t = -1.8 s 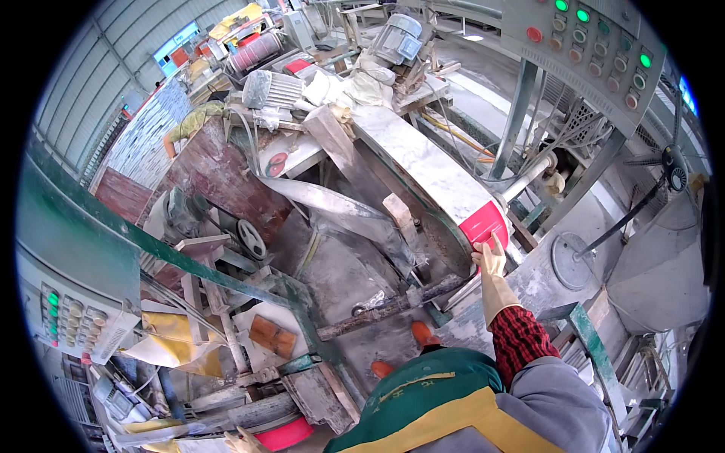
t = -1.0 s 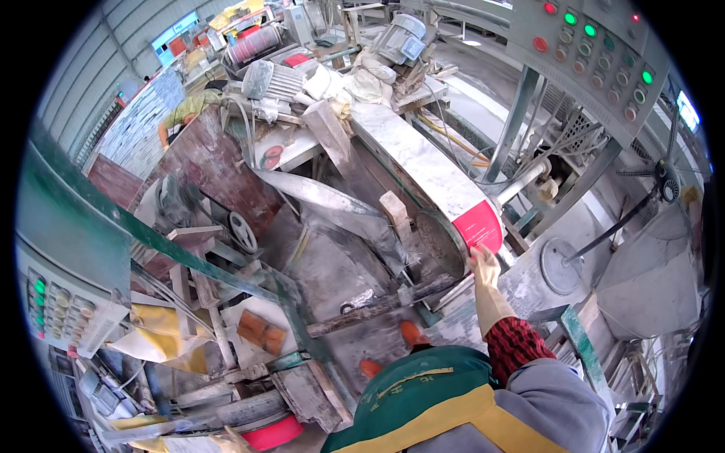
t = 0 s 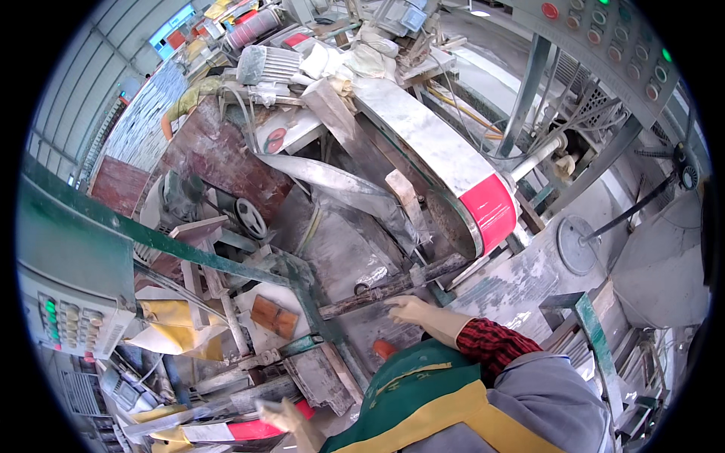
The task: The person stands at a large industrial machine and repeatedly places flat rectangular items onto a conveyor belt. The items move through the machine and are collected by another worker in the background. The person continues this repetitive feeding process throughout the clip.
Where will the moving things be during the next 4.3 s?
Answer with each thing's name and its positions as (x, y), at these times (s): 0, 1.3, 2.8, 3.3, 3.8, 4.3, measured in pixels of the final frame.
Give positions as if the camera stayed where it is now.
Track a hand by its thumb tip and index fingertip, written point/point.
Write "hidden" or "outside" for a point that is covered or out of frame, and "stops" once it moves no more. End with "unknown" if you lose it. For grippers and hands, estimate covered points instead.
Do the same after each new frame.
white marble tile: (270, 409) (483, 189) (477, 181) hidden hidden hidden
white marble tile: hidden hidden hidden (243, 433) (242, 432) (265, 421)
left hand: (283, 402)/(260, 405) (343, 354)/(333, 341) (241, 419)/(226, 421) (248, 420)/(239, 423) (242, 417)/(229, 425) (280, 412)/(258, 413)
right hand: (390, 310)/(384, 301) (485, 196)/(502, 186) (485, 259)/(488, 248) (448, 288)/(445, 278) (453, 292)/(451, 280) (428, 306)/(424, 296)

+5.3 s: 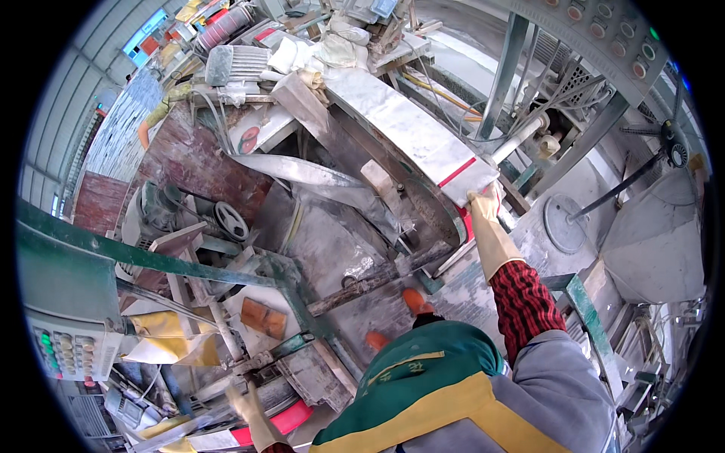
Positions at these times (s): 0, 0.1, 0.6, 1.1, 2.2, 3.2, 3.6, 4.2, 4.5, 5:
left hand: (251, 386)/(231, 382) (239, 402)/(221, 406) (255, 411)/(245, 421) (236, 414)/(222, 420) (249, 412)/(238, 415) (256, 411)/(243, 416) (259, 410)/(245, 415) (265, 408)/(249, 413) (261, 406)/(243, 413) (248, 417)/(236, 426)
right hand: (468, 193)/(488, 174) (471, 190)/(490, 174) (463, 184)/(491, 176) (489, 235)/(502, 224) (449, 285)/(444, 273) (442, 295)/(438, 282) (442, 294)/(439, 282) (443, 295)/(439, 283) (442, 297)/(438, 284) (433, 295)/(429, 281)

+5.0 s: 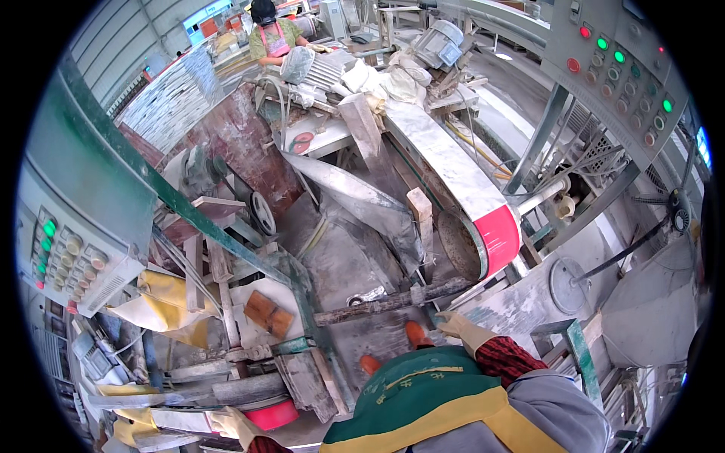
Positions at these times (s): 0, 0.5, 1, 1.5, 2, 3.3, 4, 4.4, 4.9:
white marble tile: (223, 422) (285, 369) (453, 245) (493, 220) (490, 218) (489, 210) hidden hidden hidden
white marble tile: hidden hidden hidden hidden hidden (229, 422) (225, 418) (220, 418) (262, 405)
left hand: (227, 408)/(210, 413) (303, 371)/(281, 360) (359, 330)/(348, 300) (243, 405)/(218, 408) unknown
right hand: (440, 326)/(438, 314) (389, 323)/(384, 310) (455, 254)/(473, 235) (491, 228)/(510, 217) (485, 222)/(510, 219) (424, 308)/(421, 295) (465, 322)/(463, 309) (446, 317)/(444, 304) (417, 323)/(413, 311)

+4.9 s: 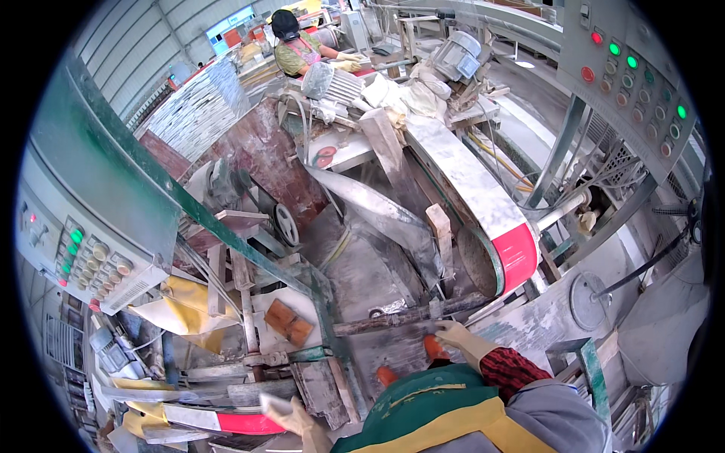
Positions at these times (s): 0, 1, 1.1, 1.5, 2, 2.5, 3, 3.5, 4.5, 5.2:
white marble tile: (275, 405) (516, 242) (521, 242) (514, 238) (512, 235) (519, 232) hidden hidden hidden hidden
white marble tile: hidden hidden hidden hidden hidden hidden (222, 417) (231, 422) (392, 296) (518, 251)
left hand: (295, 400)/(270, 401) (253, 412)/(231, 408) (251, 405)/(231, 404) (248, 411)/(236, 410) (248, 402)/(226, 407) (233, 402)/(216, 406) (224, 401)/(210, 411) (234, 409)/(219, 414) (402, 321)/(396, 293) (246, 402)/(227, 401)
right hand: (435, 336)/(432, 324) (515, 250)/(532, 237) (521, 250)/(539, 238) (511, 243)/(531, 238) (514, 250)/(532, 237) (508, 342)/(509, 332) (449, 323)/(443, 311) (472, 332)/(469, 322) (395, 317)/(391, 301) (519, 257)/(533, 242)

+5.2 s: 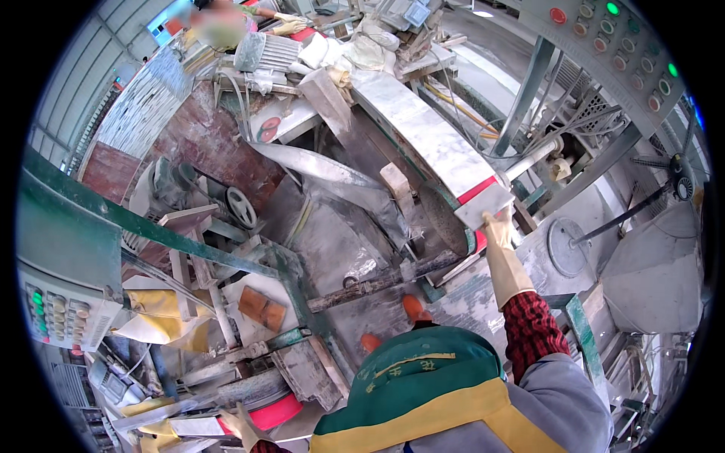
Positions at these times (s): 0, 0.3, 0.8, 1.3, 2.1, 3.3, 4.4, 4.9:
white marble tile: hidden hidden hidden hidden (243, 422) (250, 423) (228, 424) (235, 421)
left hand: (240, 404)/(223, 407) (254, 406)/(232, 408) (259, 407)/(232, 409) (238, 406)/(219, 413) (246, 404)/(230, 409) (255, 403)/(237, 409) (225, 410)/(208, 424) (237, 407)/(225, 419)
right hand: (485, 213)/(500, 195) (487, 201)/(502, 187) (477, 199)/(500, 196) (499, 205)/(510, 198) (454, 286)/(454, 274) (447, 305)/(443, 293) (447, 304)/(444, 292) (441, 301)/(437, 287)

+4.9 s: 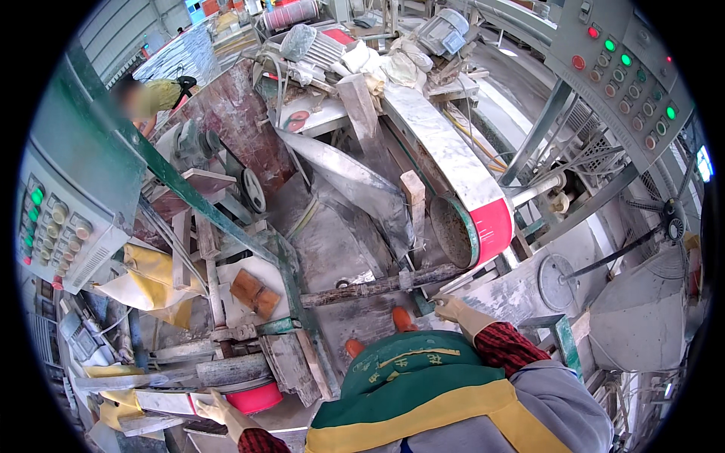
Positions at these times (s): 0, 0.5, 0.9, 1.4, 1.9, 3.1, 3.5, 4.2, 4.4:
white marble tile: (207, 404) (275, 348) (382, 260) (489, 214) (490, 212) (486, 206) hidden hidden hidden
left hand: (212, 390)/(197, 400) (298, 351)/(272, 332) (338, 322)/(321, 286) (222, 391)/(202, 394) (225, 393)/(204, 397) (220, 380)/(202, 380) (226, 381)/(206, 380) stops
right hand: (436, 310)/(432, 298) (384, 303)/(380, 291) (389, 263)/(398, 232) (487, 222)/(508, 212) (485, 215)/(505, 213) (440, 298)/(439, 286) (426, 303)/(422, 291) (438, 313)/(435, 299) (433, 314)/(430, 303)

